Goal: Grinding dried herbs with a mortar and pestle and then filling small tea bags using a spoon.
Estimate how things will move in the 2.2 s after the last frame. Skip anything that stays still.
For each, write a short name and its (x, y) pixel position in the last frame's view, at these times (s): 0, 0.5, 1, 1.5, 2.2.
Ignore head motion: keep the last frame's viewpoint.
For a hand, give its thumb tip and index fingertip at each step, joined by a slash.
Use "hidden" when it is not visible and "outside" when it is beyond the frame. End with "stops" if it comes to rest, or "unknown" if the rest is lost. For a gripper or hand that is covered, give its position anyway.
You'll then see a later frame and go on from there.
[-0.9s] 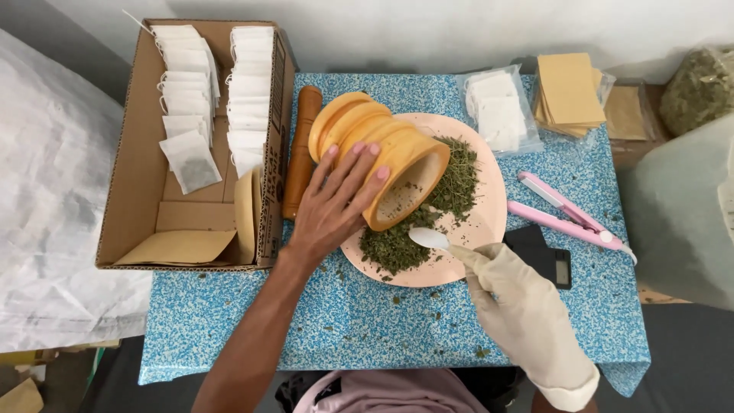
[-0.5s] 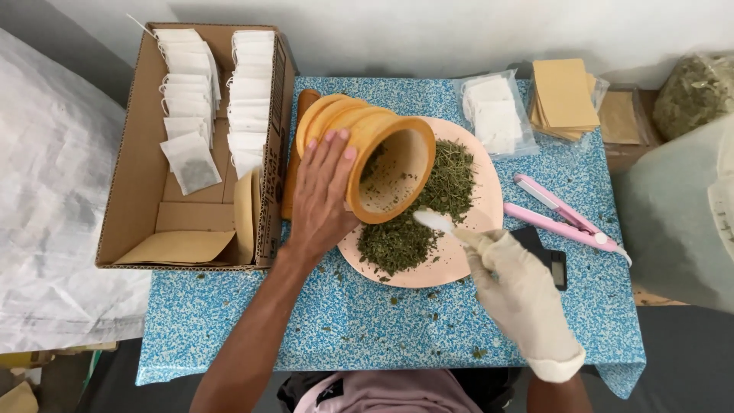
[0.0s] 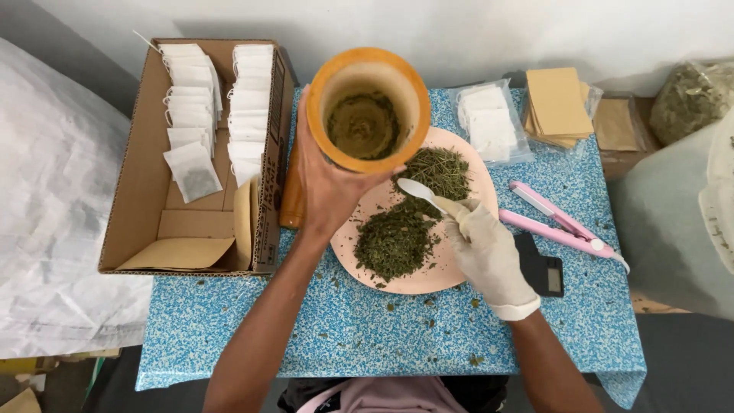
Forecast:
wooden mortar: (367, 112) (339, 61) (355, 57) (352, 65) (363, 75)
white plastic spoon: (423, 194) (417, 207) (421, 212) (422, 210) (435, 207)
left hand: (401, 169)/(300, 91) (384, 97)/(282, 54) (394, 94)/(299, 45) (392, 98)/(302, 53) (372, 117)/(308, 83)
right hand: (444, 221)/(438, 214) (436, 235)/(432, 218) (438, 238)/(435, 226) (440, 238)/(438, 222) (452, 238)/(451, 222)

